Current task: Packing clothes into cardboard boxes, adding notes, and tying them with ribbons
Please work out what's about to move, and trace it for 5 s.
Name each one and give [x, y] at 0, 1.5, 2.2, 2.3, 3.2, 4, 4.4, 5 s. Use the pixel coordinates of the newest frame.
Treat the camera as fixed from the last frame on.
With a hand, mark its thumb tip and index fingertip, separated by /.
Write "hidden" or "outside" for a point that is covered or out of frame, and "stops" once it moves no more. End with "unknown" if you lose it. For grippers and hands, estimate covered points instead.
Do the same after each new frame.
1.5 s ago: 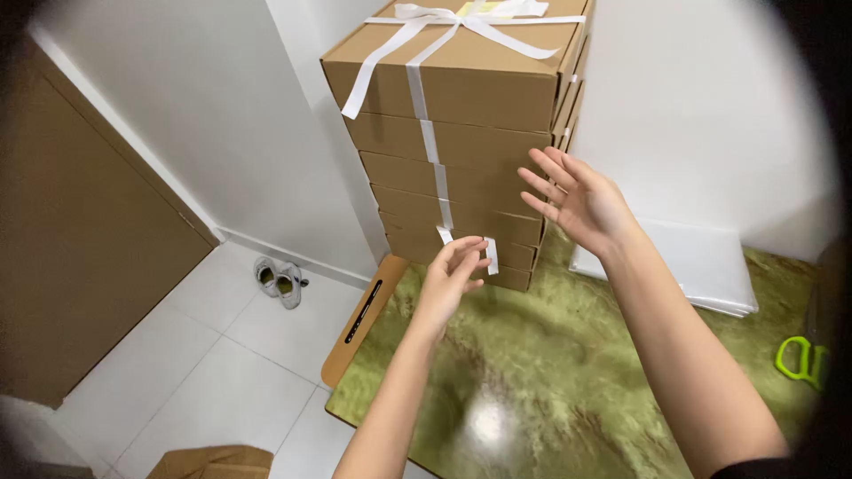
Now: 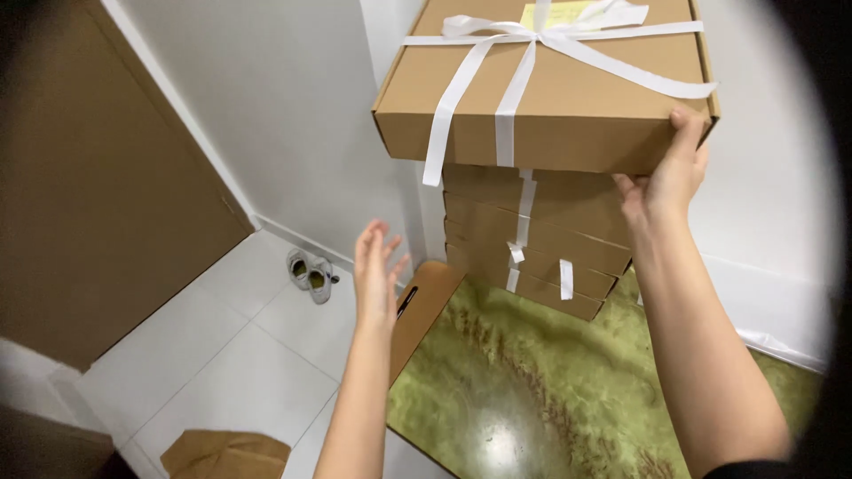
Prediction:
brown cardboard box: [546, 80] [581, 420] [581, 422] [579, 422] [585, 423] [585, 430] [569, 417] [569, 417]
yellow handwritten note: [556, 15] [591, 389] [596, 392] [596, 392] [586, 393] [679, 397] outside outside
white ribbon: [537, 37] [579, 418] stops
left hand: [379, 235]/[382, 223] [480, 388]/[467, 367] [484, 386]/[471, 375] [484, 385]/[471, 374] [482, 386]/[470, 375] [504, 394]/[486, 357] outside outside
right hand: [680, 114]/[676, 120] outside [631, 376]/[636, 367] [625, 397]/[632, 390] [598, 410]/[621, 397] [704, 415]/[715, 411] outside outside

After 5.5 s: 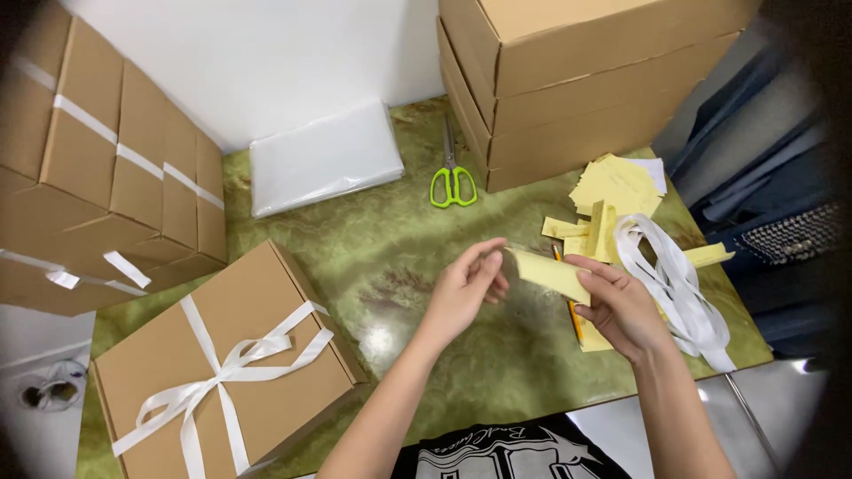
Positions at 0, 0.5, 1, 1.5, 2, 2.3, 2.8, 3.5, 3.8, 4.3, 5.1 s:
yellow handwritten note: [550, 275] [549, 283] [541, 286] [533, 290] [535, 290] [537, 292] [539, 301] stops
left hand: [498, 257]/[506, 244] [508, 250]/[522, 237] [528, 294]/[525, 251] [510, 289]/[491, 237] [523, 301]/[514, 235] [527, 314]/[510, 234] [529, 315]/[527, 280] [527, 297]/[524, 283] [520, 294]/[520, 282] [519, 295]/[518, 284] [519, 300]/[517, 288]
right hand: [580, 277]/[569, 259] [572, 286]/[565, 256] [570, 294]/[575, 251] [568, 292]/[568, 263] [568, 290]/[572, 253] [569, 287]/[575, 245] [558, 307]/[561, 270] [557, 302]/[559, 291] [555, 294]/[554, 291] [554, 294]/[554, 297] [554, 296]/[553, 299]

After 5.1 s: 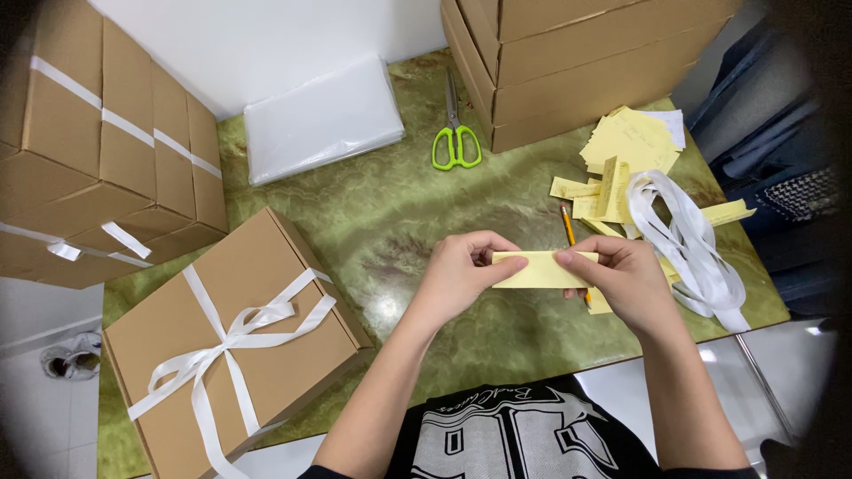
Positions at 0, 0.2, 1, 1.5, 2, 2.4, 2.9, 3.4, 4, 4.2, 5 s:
yellow handwritten note: [545, 269] [543, 269] [542, 283] [545, 287] [588, 308] [613, 324] [665, 284] [637, 284] [648, 299] stops
white ribbon: [224, 346] [224, 346] [224, 346] [224, 346] [224, 346] [224, 346] [224, 346] [224, 346] [224, 346] [224, 346] [219, 363]
left hand: [520, 266]/[519, 254] [518, 267]/[517, 254] [534, 268]/[532, 268] [530, 275]/[532, 272] [573, 294]/[574, 287] [594, 304]/[590, 294] [575, 301]/[570, 278] [543, 294]/[548, 279] [382, 325]/[380, 326] [267, 401]/[274, 396] [196, 409]/[197, 393]
right hand: [559, 261]/[558, 264] [558, 262]/[559, 265] [547, 272]/[539, 263] [554, 277]/[545, 270] [617, 308]/[618, 302] [650, 327]/[656, 331] [689, 299]/[714, 288] [655, 291]/[680, 273] [490, 262]/[498, 270] [377, 324]/[375, 328] [274, 381]/[273, 344]

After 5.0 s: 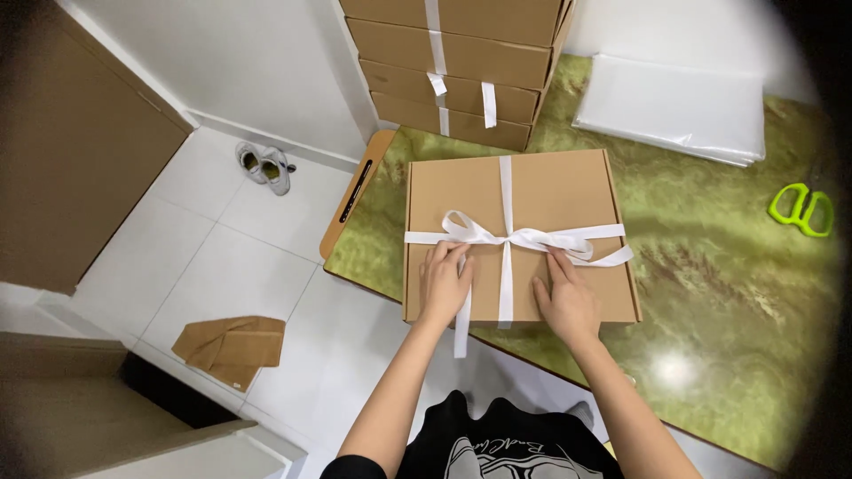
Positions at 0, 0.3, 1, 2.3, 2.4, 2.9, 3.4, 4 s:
white ribbon: [507, 239] [508, 243] [497, 240] [564, 243] [565, 239] [564, 235] [561, 230] [550, 212]
left hand: [471, 261]/[469, 249] [388, 257]/[380, 241] [368, 263]/[364, 249] [564, 325]/[575, 320] [571, 326]/[581, 322] [558, 315]/[567, 309] [541, 241]/[540, 228] [556, 183]/[534, 182]
right hand: [536, 284]/[548, 255] [536, 284]/[555, 256] [699, 309]/[750, 284] outside outside [676, 318]/[679, 305] [607, 264]/[610, 247] [568, 192]/[557, 203]

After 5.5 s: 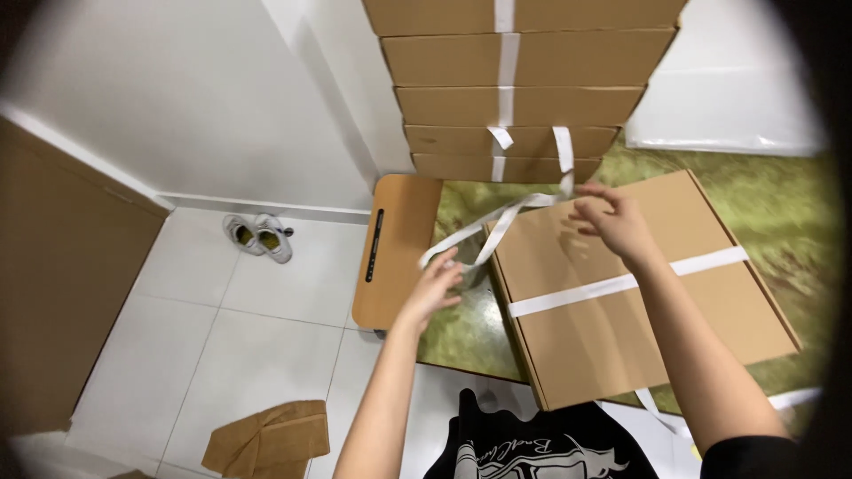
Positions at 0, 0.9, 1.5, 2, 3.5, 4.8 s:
brown cardboard box: [632, 286] [621, 282] [640, 267] [702, 349] [840, 198] [715, 444]
white ribbon: [506, 220] [609, 276] [585, 243] [507, 224] [579, 295] outside
left hand: [462, 264]/[455, 249] [539, 311]/[493, 284] [507, 262]/[468, 258] [447, 241]/[452, 241] [609, 270]/[604, 238] outside
right hand: [575, 204]/[576, 190] [758, 331]/[733, 362] [698, 298]/[678, 307] outside/[818, 372] outside/[825, 287] outside

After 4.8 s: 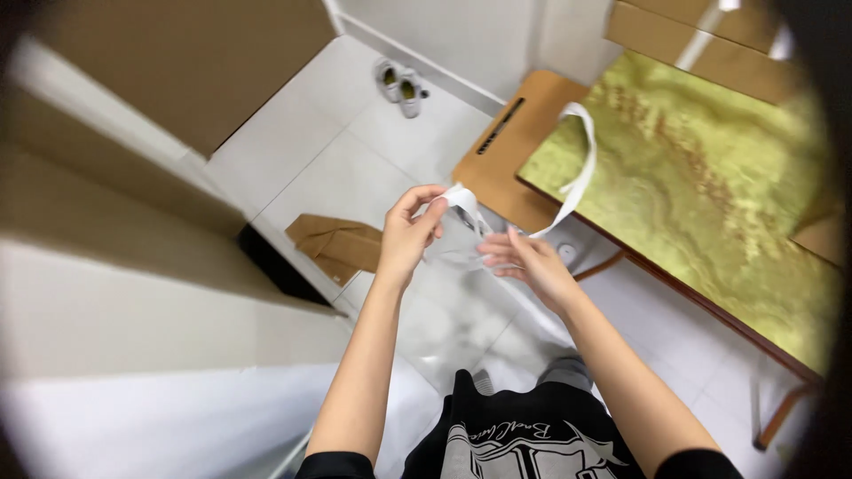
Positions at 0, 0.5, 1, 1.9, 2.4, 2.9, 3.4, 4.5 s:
white ribbon: [473, 213] [392, 238] [343, 236] [359, 239] [396, 181] [431, 197] [429, 243] [417, 212]
left hand: [442, 199]/[444, 189] [349, 253]/[349, 242] [316, 309]/[312, 303] [321, 239]/[343, 224] [332, 236]/[329, 239] [384, 233]/[395, 236] [421, 240]/[420, 243] [427, 253]/[462, 235]
right hand: [510, 225]/[487, 237] [431, 159]/[408, 164] [384, 137]/[363, 141] [389, 248]/[381, 244] [530, 127]/[533, 136] [502, 176]/[465, 142] [421, 204]/[426, 238] [399, 171]/[378, 163]

